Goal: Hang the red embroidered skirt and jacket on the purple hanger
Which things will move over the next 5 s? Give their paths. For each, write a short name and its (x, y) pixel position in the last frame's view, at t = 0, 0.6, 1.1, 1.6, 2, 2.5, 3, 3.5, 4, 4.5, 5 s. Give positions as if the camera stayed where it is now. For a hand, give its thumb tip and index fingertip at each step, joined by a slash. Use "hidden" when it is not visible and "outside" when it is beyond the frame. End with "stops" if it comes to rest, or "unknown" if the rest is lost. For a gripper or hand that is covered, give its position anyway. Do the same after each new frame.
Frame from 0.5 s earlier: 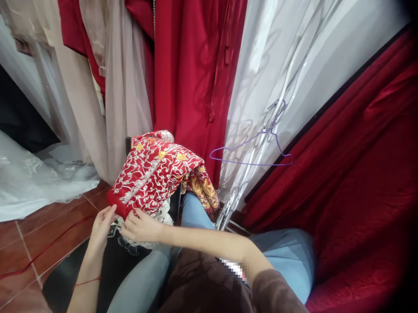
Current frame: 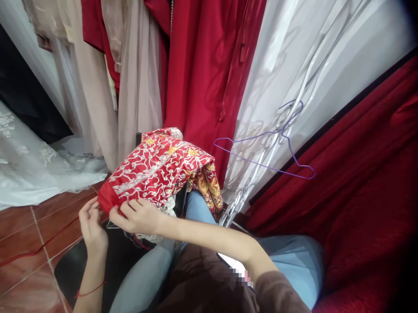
red embroidered skirt: (155, 171) (204, 134) (255, 209) (260, 217) (257, 216) (260, 216) (262, 211) (265, 206) (265, 205) (267, 206) (261, 207)
purple wire hanger: (271, 150) (271, 150) (271, 150) (271, 150) (271, 150) (271, 150) (271, 150) (271, 150) (271, 150) (287, 148) (279, 147)
left hand: (98, 208)/(96, 197) (128, 164)/(135, 155) (231, 152)/(218, 153) (239, 163)/(243, 150) (242, 169)/(239, 162) (246, 172)/(240, 172) (240, 170)/(236, 170) (244, 171)/(239, 173) (243, 168)/(239, 164) (225, 196)/(223, 196) (218, 171)/(216, 177)
right hand: (118, 215)/(114, 210) (256, 105)/(239, 83) (323, 196)/(306, 184) (319, 218)/(302, 208) (305, 230)/(300, 231) (315, 202)/(314, 206) (325, 189)/(317, 189) (324, 164)/(319, 164) (298, 160)/(297, 160) (290, 161)/(289, 162) (293, 161)/(291, 162)

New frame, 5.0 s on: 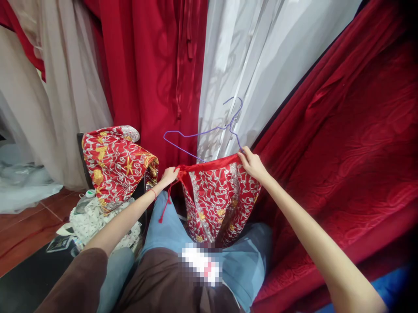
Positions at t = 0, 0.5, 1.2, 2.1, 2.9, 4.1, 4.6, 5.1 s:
red embroidered skirt: (217, 198) (208, 192) (203, 189) (211, 190) (214, 193) (212, 191) (212, 187) (217, 184)
purple wire hanger: (214, 139) (212, 137) (215, 132) (229, 134) stops
left hand: (180, 167)/(179, 174) (167, 138)/(162, 142) (174, 125)/(170, 126) unknown
right hand: (239, 152)/(238, 153) (240, 153)/(240, 151) (237, 160)/(235, 152) (252, 156)/(251, 150) (210, 151)/(207, 142) (207, 155)/(204, 158) (201, 124)/(203, 118) (194, 181)/(196, 187)

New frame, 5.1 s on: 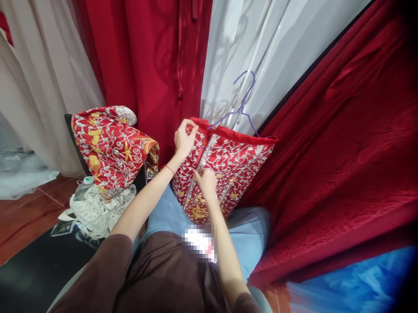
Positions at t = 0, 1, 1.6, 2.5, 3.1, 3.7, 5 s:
red embroidered skirt: (221, 172) (218, 164) (211, 171) (216, 173) (213, 176) (216, 179) (223, 172)
left hand: (195, 127)/(194, 128) (191, 175)/(192, 174) (196, 177)/(195, 179) (194, 118)/(188, 128) (212, 121)/(200, 127) (212, 132)/(208, 125) (194, 163)/(198, 164)
right hand: (196, 169)/(198, 175) (193, 168)/(193, 171) (203, 127)/(199, 132) (274, 143)/(271, 144) (239, 142)/(237, 139) (208, 139)/(208, 133) (199, 176)/(195, 176)

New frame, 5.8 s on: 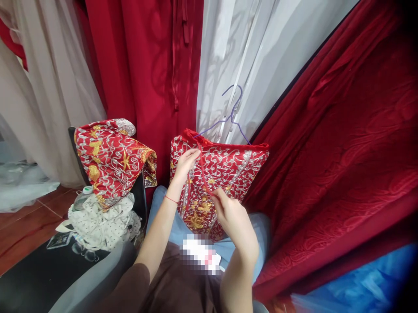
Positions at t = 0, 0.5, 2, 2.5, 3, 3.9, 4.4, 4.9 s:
red embroidered skirt: (214, 179) (211, 185) stops
left hand: (202, 151)/(199, 153) (196, 164)/(194, 166) (202, 147)/(202, 144) (183, 140)/(185, 140) (199, 145)/(194, 147) (191, 146)/(193, 147) (204, 144)/(202, 147) (203, 148)/(199, 151)
right hand: (214, 194)/(211, 197) (202, 153)/(201, 151) (202, 159)/(199, 151) (203, 156)/(205, 157) (203, 142)/(206, 146) (207, 142)/(209, 148) (210, 140)/(204, 140) (202, 148)/(199, 146)

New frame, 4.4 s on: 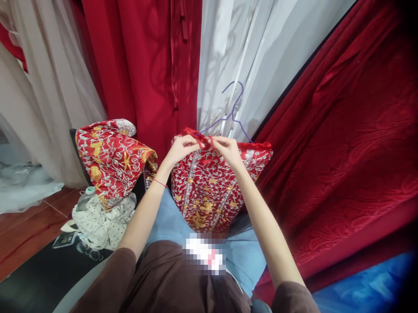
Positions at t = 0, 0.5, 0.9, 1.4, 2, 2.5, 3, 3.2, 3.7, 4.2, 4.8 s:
red embroidered skirt: (212, 186) (212, 187) (213, 185) (212, 182) (213, 181) (217, 178) (213, 183) (215, 184) (207, 188) stops
red embroidered jacket: (112, 159) (112, 159) (112, 159) (112, 159) (112, 159) (112, 159) (112, 159) (112, 159) (112, 159) (93, 161) (127, 148)
left hand: (204, 144)/(202, 146) (203, 147)/(199, 150) (188, 133)/(187, 136) (184, 133)/(183, 132) (184, 130)/(186, 129) (182, 124)/(184, 123) (185, 135)/(184, 136) (185, 136)/(183, 136) (170, 164)/(174, 168) unknown
right hand: (210, 140)/(204, 139) (202, 147)/(199, 146) (218, 141)/(215, 140) (227, 141)/(224, 139) (265, 147)/(267, 149) (271, 133)/(269, 138) (253, 150)/(259, 143) (251, 150)/(259, 150) (192, 158)/(191, 142) (119, 141)/(120, 142) (154, 100)/(162, 109)

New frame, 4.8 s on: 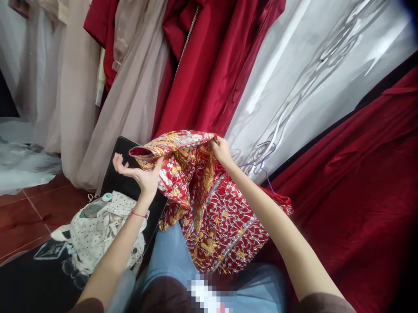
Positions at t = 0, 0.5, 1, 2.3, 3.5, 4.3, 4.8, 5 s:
red embroidered skirt: (229, 228) (229, 228) (239, 233) (250, 228) stops
red embroidered jacket: (180, 170) (185, 169) (190, 181) (204, 191) (187, 200) (190, 180) (194, 189) (196, 190)
purple wire hanger: (259, 167) (259, 167) (268, 173) (265, 169) (272, 172) stops
left hand: (163, 156)/(132, 149) (198, 128)/(186, 127) (209, 135)/(200, 130) (253, 169)/(244, 165) (214, 159)/(211, 156) (198, 159)/(199, 149) (210, 162)/(212, 160) (212, 163)/(213, 154)
right hand: (210, 137)/(212, 144) (210, 167)/(219, 165) (230, 191)/(233, 186) (250, 167)/(251, 183) (252, 181)/(255, 184) (257, 187)/(252, 187) (282, 192)/(279, 188) (292, 189)/(291, 189)

